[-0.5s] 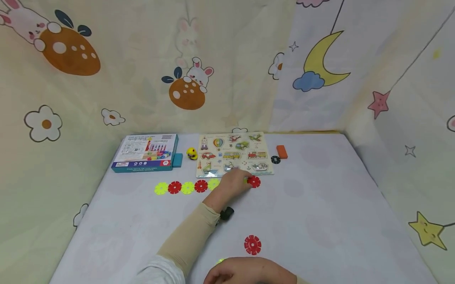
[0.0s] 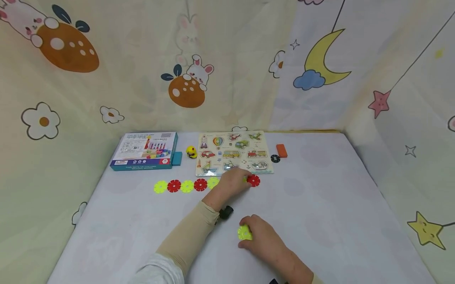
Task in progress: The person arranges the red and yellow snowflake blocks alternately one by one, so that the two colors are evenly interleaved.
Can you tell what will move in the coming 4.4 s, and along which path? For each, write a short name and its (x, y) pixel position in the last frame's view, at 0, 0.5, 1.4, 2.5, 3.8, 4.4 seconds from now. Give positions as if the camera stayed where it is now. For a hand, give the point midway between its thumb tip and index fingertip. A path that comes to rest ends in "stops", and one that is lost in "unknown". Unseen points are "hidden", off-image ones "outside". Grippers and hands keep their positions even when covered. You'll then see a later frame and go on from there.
yellow snowflake block: (245, 234) (251, 225) (268, 180) stops
red snowflake block: (259, 244) (259, 244) (259, 244) (259, 244) (264, 207) (280, 179)
left hand: (253, 181) (253, 181) (253, 182) (268, 181) stops
right hand: (240, 239) (251, 226) (272, 180) (275, 185) (269, 208) (285, 180)

